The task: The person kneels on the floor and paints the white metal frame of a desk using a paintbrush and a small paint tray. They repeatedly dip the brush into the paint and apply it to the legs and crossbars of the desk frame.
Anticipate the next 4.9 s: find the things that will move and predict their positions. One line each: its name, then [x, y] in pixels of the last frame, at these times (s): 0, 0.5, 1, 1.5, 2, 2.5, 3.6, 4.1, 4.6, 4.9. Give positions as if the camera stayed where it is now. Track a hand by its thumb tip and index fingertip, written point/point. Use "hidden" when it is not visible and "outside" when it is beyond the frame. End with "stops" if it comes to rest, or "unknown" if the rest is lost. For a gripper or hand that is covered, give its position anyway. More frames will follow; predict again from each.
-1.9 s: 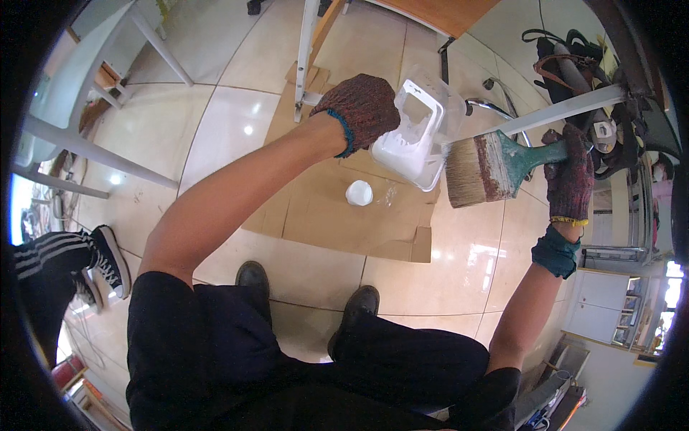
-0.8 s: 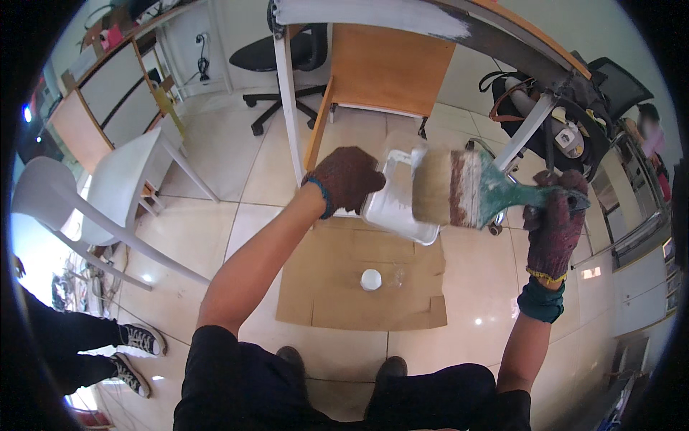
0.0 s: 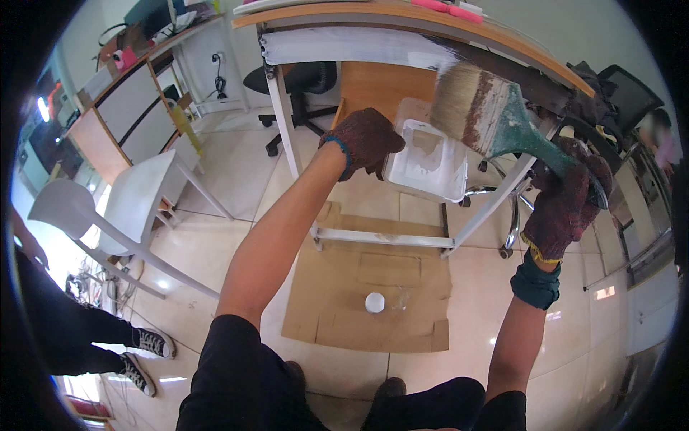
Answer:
wide green-handled paintbrush: [506, 125] [523, 137] [513, 130] [498, 105] [489, 94] [472, 86] [535, 121] [528, 115] [516, 110] [564, 149]
clear plastic paint tray: [427, 154] [418, 157] [430, 149] [434, 163] [428, 166] [426, 167] [441, 162] stops
left hand: [393, 146]/[378, 160] [395, 148]/[373, 159] [406, 142]/[385, 156] [406, 151]/[388, 160] [394, 162]/[383, 162] [384, 171]/[384, 164] [417, 152]/[396, 166] [415, 154]/[394, 168] [419, 154]/[396, 169] [422, 154]/[400, 168]
right hand: [576, 165]/[583, 151] [583, 182]/[592, 172] [575, 174]/[583, 168] [566, 147]/[567, 138] [560, 133]/[567, 124] [543, 116]/[555, 110] [601, 162]/[596, 153] [594, 151]/[592, 147] [583, 151]/[590, 141] [620, 194]/[622, 195]

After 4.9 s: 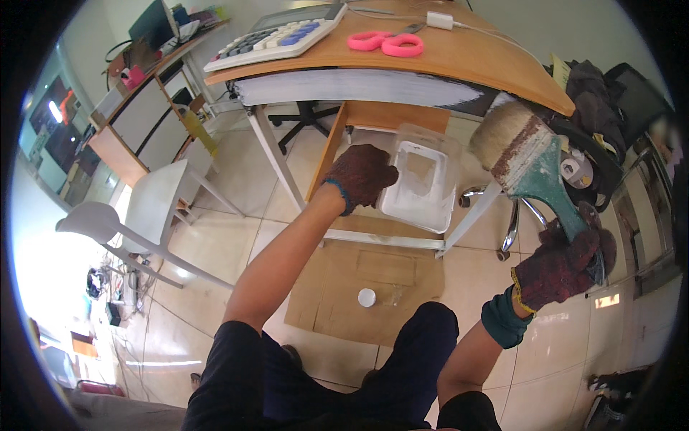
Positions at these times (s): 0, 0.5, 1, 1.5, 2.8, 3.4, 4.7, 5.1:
wide green-handled paintbrush: [536, 172] [495, 161] [547, 179] [434, 153] [435, 128] [488, 140] [398, 238] [394, 238]
clear plastic paint tray: [420, 180] [423, 180] [432, 179] [425, 177] [408, 186] [414, 182] [372, 243] [374, 244]
left hand: [397, 171]/[378, 183] [398, 172]/[380, 183] [409, 170]/[393, 176] [397, 169]/[382, 176] [380, 169]/[363, 182] [386, 173]/[368, 181] [355, 234]/[352, 234] [353, 240]/[354, 239]
right hand: [594, 229]/[602, 226] [493, 224]/[506, 217] [544, 230]/[556, 218] [409, 234]/[423, 219] [511, 169]/[525, 161] [558, 181]/[562, 176] [400, 175]/[405, 174] [380, 180]/[387, 179]

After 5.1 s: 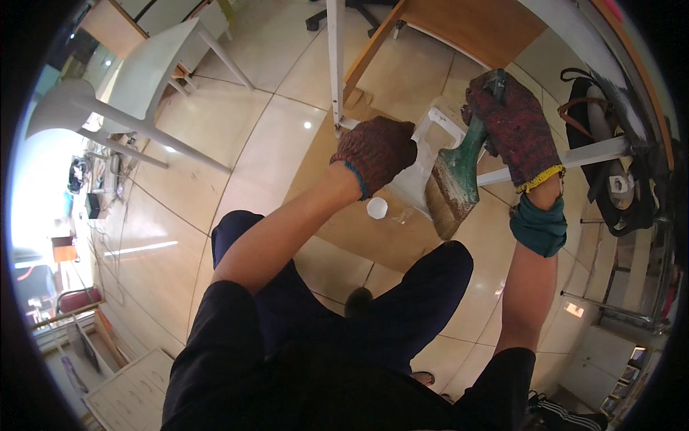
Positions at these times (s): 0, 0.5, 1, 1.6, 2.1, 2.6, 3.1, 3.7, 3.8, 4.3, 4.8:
wide green-handled paintbrush: [463, 165] [453, 162] [475, 165] [510, 180] [488, 184] [473, 183] [528, 181] [601, 146] [607, 144] [608, 146] [617, 147]
clear plastic paint tray: [427, 159] [422, 159] [412, 148] [409, 139] [407, 140] [399, 133] [456, 125] [527, 116] [532, 117] [538, 119] [539, 115]
left hand: [406, 146]/[402, 145] [404, 146]/[399, 146] [393, 139]/[384, 138] [373, 134]/[371, 133] [376, 132]/[368, 135] [375, 128]/[366, 132] [437, 114]/[417, 114] [511, 83]/[480, 87] [513, 83]/[484, 86] [526, 91]/[497, 85] [516, 80]/[492, 86]
right hand: [475, 92]/[475, 93] [462, 93]/[465, 95] [527, 108]/[521, 107] [571, 150]/[566, 147] [547, 153]/[548, 121] [522, 168]/[526, 132] [601, 202]/[600, 189] [648, 230]/[647, 214] [651, 228]/[651, 212] [647, 238]/[649, 224] [652, 237]/[656, 229]

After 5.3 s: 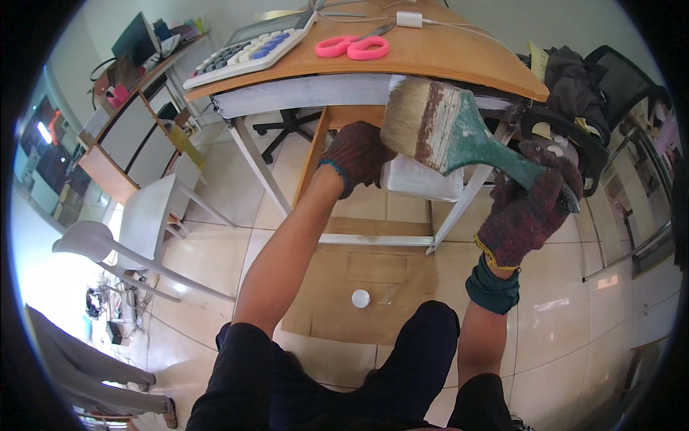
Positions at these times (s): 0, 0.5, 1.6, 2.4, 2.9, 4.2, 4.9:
wide green-handled paintbrush: [463, 134] [467, 139] [471, 129] [544, 156] [540, 154] [541, 151] [550, 171]
clear plastic paint tray: [422, 169] [410, 167] [421, 166] [435, 160] [447, 161] [450, 165] [449, 169]
left hand: [390, 153]/[372, 165] [385, 152]/[366, 169] [394, 152]/[376, 166] [407, 154]/[393, 171] [419, 154]/[402, 167] [423, 162]/[404, 171] [421, 165]/[405, 181]
right hand: [559, 173]/[561, 160] [558, 172]/[561, 157] [561, 166]/[566, 154] [604, 205]/[604, 194] [601, 197]/[604, 188] [607, 204]/[602, 195] [607, 226]/[602, 214]

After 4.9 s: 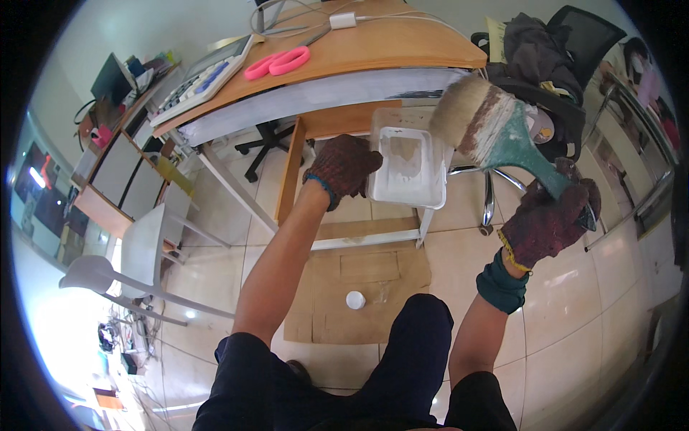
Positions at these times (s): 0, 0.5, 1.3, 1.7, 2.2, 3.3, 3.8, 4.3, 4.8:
wide green-handled paintbrush: [509, 139] [485, 139] [497, 136] [513, 128] [511, 138] [529, 147] [518, 146] [518, 138] [525, 137]
clear plastic paint tray: [408, 158] [406, 163] [412, 171] [413, 170] [413, 180] [428, 211] [426, 213] [423, 214] [418, 215]
left hand: [379, 159]/[366, 177] [378, 161]/[365, 179] [386, 168]/[371, 181] [387, 170]/[368, 182] [387, 177]/[370, 192] [404, 204]/[390, 208] [402, 206]/[390, 210] [400, 207]/[386, 213] [394, 211]/[382, 218]
right hand: [584, 185]/[579, 175] [549, 179]/[554, 170] [572, 175]/[574, 166] [589, 173]/[579, 168] [585, 177]/[583, 171] [592, 201]/[597, 187] [585, 189]/[581, 190] [589, 190]/[586, 184] [598, 183]/[592, 179]

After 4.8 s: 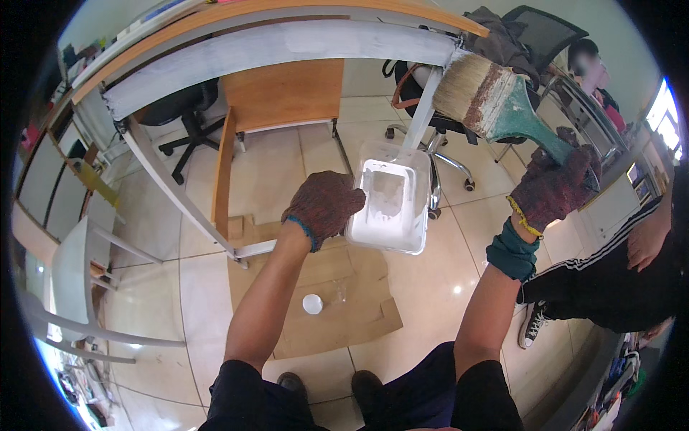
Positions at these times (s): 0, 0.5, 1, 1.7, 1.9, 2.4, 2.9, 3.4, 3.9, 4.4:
wide green-handled paintbrush: [511, 111] [517, 109] [515, 103] [517, 100] [517, 110] [521, 103] [521, 104] [509, 115] [502, 139] [369, 230]
clear plastic paint tray: [390, 198] [387, 203] [381, 208] [383, 211] [383, 212] [383, 212] [381, 213] [383, 213] [370, 207] [315, 241]
left hand: [363, 196]/[346, 206] [363, 201]/[346, 212] [358, 210]/[340, 214] [355, 209]/[342, 216] [355, 210]/[343, 216] [356, 210]/[341, 215] [356, 209]/[341, 218] [356, 211]/[341, 224] [343, 200]/[324, 211] [294, 223]/[279, 229]
right hand: [585, 150]/[576, 149] [591, 147]/[581, 146] [583, 140]/[582, 135] [588, 138]/[585, 133] [589, 146]/[583, 138] [591, 143]/[588, 137] [589, 137]/[591, 132] [575, 143]/[575, 137] [589, 158]/[583, 142] [390, 145]/[390, 133]

